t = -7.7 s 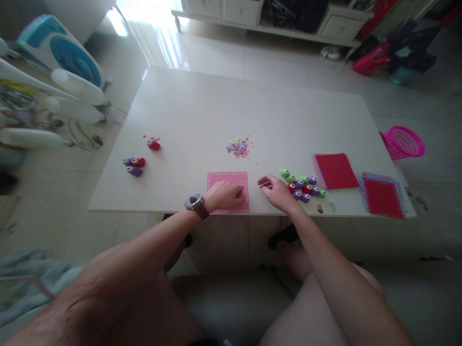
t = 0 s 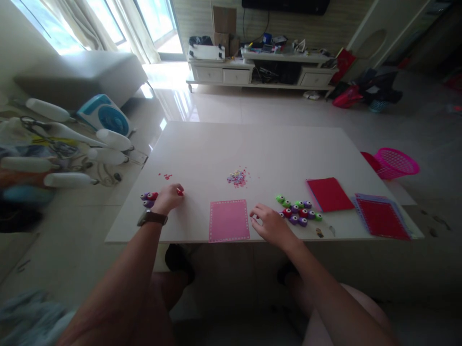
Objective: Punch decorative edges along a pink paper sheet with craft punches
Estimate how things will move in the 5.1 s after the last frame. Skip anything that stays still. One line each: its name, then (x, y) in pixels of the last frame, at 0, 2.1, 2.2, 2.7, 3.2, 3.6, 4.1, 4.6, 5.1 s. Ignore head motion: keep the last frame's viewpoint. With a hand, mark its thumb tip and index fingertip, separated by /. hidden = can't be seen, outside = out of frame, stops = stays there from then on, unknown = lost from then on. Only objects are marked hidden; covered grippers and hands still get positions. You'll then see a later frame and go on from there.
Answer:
red craft punch: (180, 192) (255, 217) (255, 218) (255, 219) (253, 223) (253, 223) (252, 227) stops
right hand: (253, 218)/(250, 220) (257, 221)/(254, 220) (257, 221)/(254, 221) (257, 222)/(254, 222) (256, 226)/(253, 226) (256, 226)/(253, 227) (255, 230)/(252, 231) (254, 230)/(250, 231) (250, 227)/(252, 224)

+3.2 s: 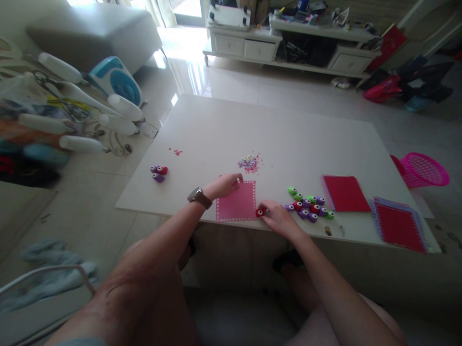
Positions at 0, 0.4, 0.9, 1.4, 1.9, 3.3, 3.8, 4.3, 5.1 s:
red craft punch: (261, 211) (261, 211) (260, 215) (258, 215) (258, 215) (258, 215) (258, 215) (262, 215) (285, 209)
left hand: (237, 185)/(242, 183) (246, 208)/(243, 203) (247, 212)/(245, 205) (247, 211)/(246, 205) (248, 212)/(246, 205) (249, 212)/(247, 205) (261, 217)/(247, 206) (259, 214)/(247, 204) (246, 209)/(244, 205)
right hand: (262, 215)/(260, 214) (263, 215)/(259, 215) (262, 218)/(258, 219) (260, 218)/(256, 219) (257, 215)/(259, 212) (256, 215)/(259, 216) (256, 215)/(264, 217) (262, 215)/(269, 216) (284, 211)/(279, 209)

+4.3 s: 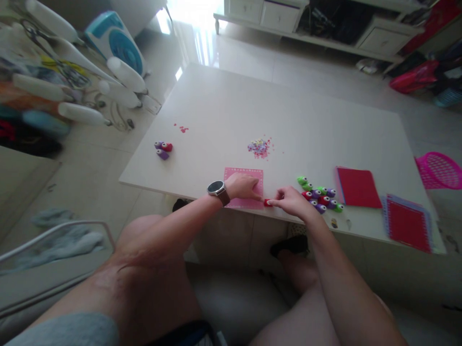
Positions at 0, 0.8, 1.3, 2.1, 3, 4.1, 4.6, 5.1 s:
red craft punch: (268, 203) (292, 199) hidden hidden hidden hidden hidden hidden
purple craft punch: (162, 154) (162, 154) (162, 154) (162, 154) hidden (270, 181) (274, 194) (273, 195)
left hand: (265, 201)/(252, 190) (251, 195)/(250, 192) (251, 195)/(250, 191) (248, 178)/(249, 177) (171, 159)/(165, 142) (241, 178)/(244, 165) (235, 177)/(238, 172) (237, 171)/(244, 165)
right hand: (267, 203)/(275, 204) (291, 201)/(286, 198) (280, 202)/(271, 191) (291, 195)/(283, 193) (268, 186)/(265, 186) (269, 184)/(274, 178) (274, 197)/(270, 195) (275, 198)/(270, 197)

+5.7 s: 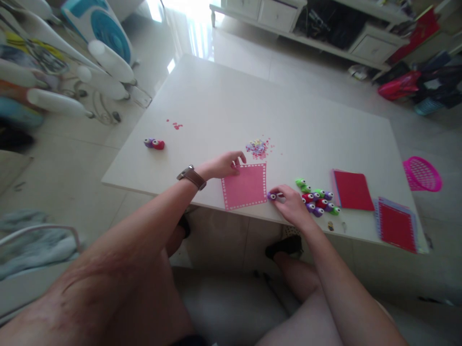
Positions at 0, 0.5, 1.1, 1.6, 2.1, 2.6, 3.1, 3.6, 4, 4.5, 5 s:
purple craft punch: (273, 196) (272, 197) (271, 198) (268, 201) (268, 199) stops
left hand: (237, 173)/(244, 165) (237, 173)/(245, 165) (238, 173)/(245, 165) (237, 173)/(244, 163) (250, 193)/(248, 184) (248, 196)/(249, 191) stops
right hand: (273, 198)/(269, 197) (273, 199)/(268, 198) (273, 200)/(268, 199) (270, 202)/(265, 200) (270, 202)/(265, 200) (269, 202)/(264, 199) (270, 204)/(263, 201) (267, 202)/(261, 200) (264, 198)/(268, 195) stops

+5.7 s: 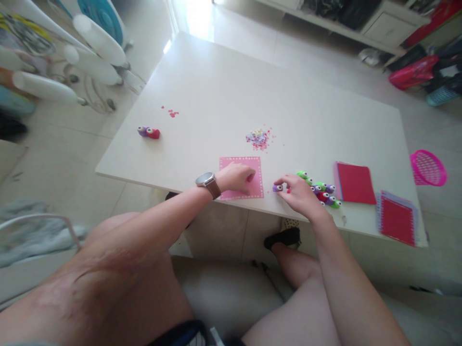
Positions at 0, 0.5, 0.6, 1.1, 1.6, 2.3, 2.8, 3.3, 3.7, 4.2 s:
pink paper sheet: (241, 178) (241, 178) (241, 178) (241, 178) (239, 178) (247, 175) (280, 159) (459, 225) (415, 225) hidden
left hand: (248, 191)/(248, 183) (248, 191)/(247, 183) (248, 191)/(247, 183) (247, 191)/(247, 184) (232, 166)/(232, 154) (241, 158)/(233, 155) (258, 150)/(247, 146) (245, 154)/(245, 144) (244, 157)/(241, 140) (244, 155)/(240, 140)
right hand: (280, 191)/(273, 189) (281, 195)/(269, 193) (280, 196)/(269, 193) (280, 190)/(270, 180) (283, 191)/(273, 188) (267, 186)/(269, 175) (290, 179)/(291, 180) (436, 235)/(449, 246) (406, 240)/(414, 243) unknown

